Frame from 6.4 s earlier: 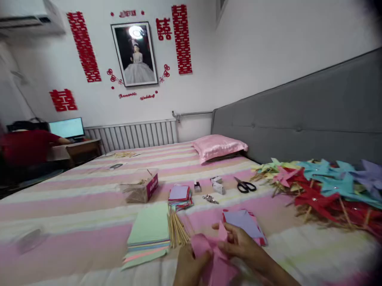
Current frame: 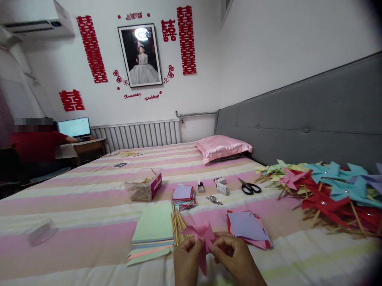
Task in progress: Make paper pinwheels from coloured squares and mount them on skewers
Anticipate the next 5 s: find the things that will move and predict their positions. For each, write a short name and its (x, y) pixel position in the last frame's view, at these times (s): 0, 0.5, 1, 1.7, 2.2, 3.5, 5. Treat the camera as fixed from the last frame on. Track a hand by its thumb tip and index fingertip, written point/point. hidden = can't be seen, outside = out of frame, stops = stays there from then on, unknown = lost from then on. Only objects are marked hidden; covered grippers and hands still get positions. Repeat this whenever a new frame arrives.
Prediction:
pink paper pinwheel: (202, 240) (205, 240) (207, 239) (197, 235) (195, 232) (185, 230) (192, 231)
left hand: (205, 238)/(205, 248) (210, 239)/(211, 247) (213, 240)/(213, 248) (195, 234)/(196, 243) (192, 231)/(194, 240) (183, 229)/(184, 239) (191, 230)/(192, 237)
right hand: (208, 243)/(211, 256) (211, 242)/(216, 257) (212, 241)/(219, 259) (225, 222)/(225, 222) (220, 201)/(220, 198) (215, 216)/(215, 218) (221, 244)/(216, 247)

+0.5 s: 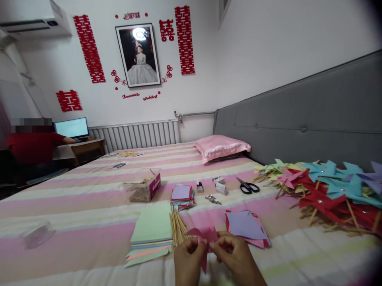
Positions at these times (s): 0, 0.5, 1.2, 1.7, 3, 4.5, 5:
pink paper pinwheel: (204, 240) (205, 239) (196, 236) (193, 232) (183, 231) (190, 231) (192, 231)
left hand: (208, 240)/(209, 247) (211, 240)/(211, 248) (193, 235)/(194, 244) (190, 232)/(192, 241) (182, 230)/(183, 240) (189, 230)/(190, 238) (192, 232)/(193, 237)
right hand: (209, 242)/(214, 257) (210, 241)/(217, 259) (223, 222)/(223, 222) (218, 201)/(219, 198) (214, 216)/(214, 218) (219, 244)/(214, 247) (212, 227)/(212, 229)

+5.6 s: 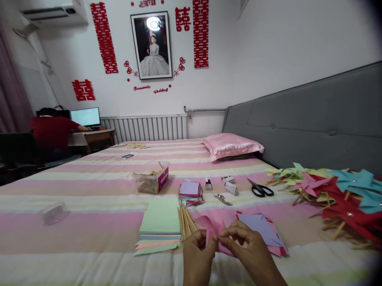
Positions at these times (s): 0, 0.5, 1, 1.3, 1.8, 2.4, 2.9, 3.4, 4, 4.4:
pink paper pinwheel: (214, 234) (214, 234) (216, 233) (216, 233) (219, 231) (220, 234) (222, 234) (222, 233) (223, 242) (237, 230)
left hand: (217, 233)/(217, 240) (218, 235)/(219, 243) (220, 235)/(219, 243) (220, 236)/(218, 245) (218, 236)/(219, 243) (221, 236)/(221, 243) (223, 235)/(223, 244) (224, 238)/(222, 246) (227, 241)/(222, 251) (183, 226)/(183, 233)
right hand: (220, 237)/(219, 240) (220, 238)/(221, 245) (223, 238)/(223, 246) (223, 237)/(224, 245) (222, 235)/(223, 218) (223, 235)/(221, 239) (222, 236)/(220, 236) (223, 236)/(222, 232) (223, 241)/(225, 245) (238, 226)/(237, 227)

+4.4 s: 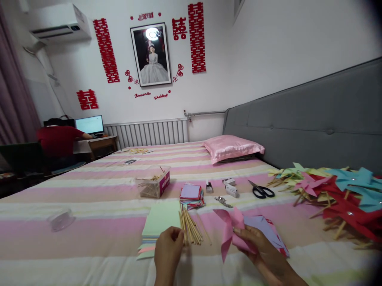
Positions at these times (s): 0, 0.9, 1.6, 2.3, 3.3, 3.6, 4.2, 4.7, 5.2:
pink paper pinwheel: (233, 231) (238, 232) (238, 230) (236, 230) (234, 234) (232, 245) (224, 253) stops
wooden skewer: hidden hidden (190, 222) (208, 235) (186, 219) (198, 224) (204, 228) (215, 238) (216, 240)
left hand: (183, 229)/(184, 236) (190, 230)/(189, 237) (187, 227)/(188, 229) (205, 233)/(203, 236) (189, 221)/(191, 217) (198, 232)/(200, 226) (200, 234)/(201, 232) (206, 240)/(210, 243) (208, 243)/(212, 243)
right hand: (234, 228)/(234, 229) (239, 229)/(240, 231) (241, 228)/(243, 231) (238, 231)/(234, 230) (234, 238)/(230, 237) (231, 247)/(231, 250) (239, 253)/(230, 254) (236, 250)/(231, 252) (233, 249)/(230, 251)

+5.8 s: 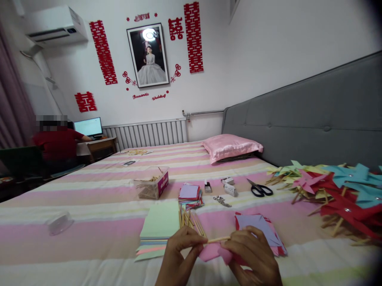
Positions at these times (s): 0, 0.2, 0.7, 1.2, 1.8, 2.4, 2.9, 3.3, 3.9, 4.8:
pink paper pinwheel: (218, 252) (219, 252) (224, 246) (216, 252) (214, 256) (216, 250) (217, 250) (219, 249) (220, 244) (225, 235)
left hand: (203, 245)/(209, 243) (204, 245)/(210, 244) (206, 244)/(213, 245) (205, 244)/(210, 244) (197, 241)/(201, 242) (199, 242)/(203, 244) (200, 241)/(204, 242) (200, 242)/(205, 244) (201, 242)/(205, 246) (206, 248)/(211, 250)
right hand: (228, 248)/(225, 249) (229, 249)/(225, 250) (232, 242)/(232, 246) (230, 247)/(225, 254) (227, 249)/(221, 254) (227, 248)/(224, 250) (227, 246)/(224, 250) (228, 245)/(225, 248) (228, 243)/(227, 242) (227, 233)/(230, 226)

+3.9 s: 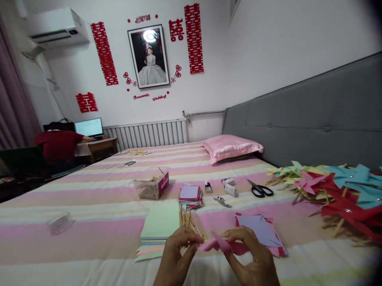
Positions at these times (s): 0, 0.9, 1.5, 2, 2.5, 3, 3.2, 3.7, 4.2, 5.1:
pink paper pinwheel: (221, 244) (225, 235) (226, 229) (230, 231) (232, 234) (225, 257) (224, 258) (224, 262) (227, 236) (219, 222)
wooden skewer: (207, 241) (209, 246) (212, 248) (214, 249) (212, 249) (219, 247) (218, 248) (216, 251) (209, 244) (206, 238)
left hand: (201, 242)/(206, 246) (207, 248)/(211, 250) (214, 253)/(216, 255) (216, 255)/(220, 265) (214, 250)/(217, 261) (207, 246)/(213, 248) (205, 247)/(212, 248) (207, 249)/(214, 250) (209, 247)/(214, 245) (208, 238)/(209, 244)
right hand: (229, 243)/(228, 242) (227, 233)/(231, 226) (228, 234)/(226, 232) (230, 232)/(227, 232) (228, 235)/(230, 235) (228, 245)/(230, 249) (229, 246)/(229, 249) (227, 252)/(230, 257) (228, 236)/(229, 239) (233, 225)/(233, 218)

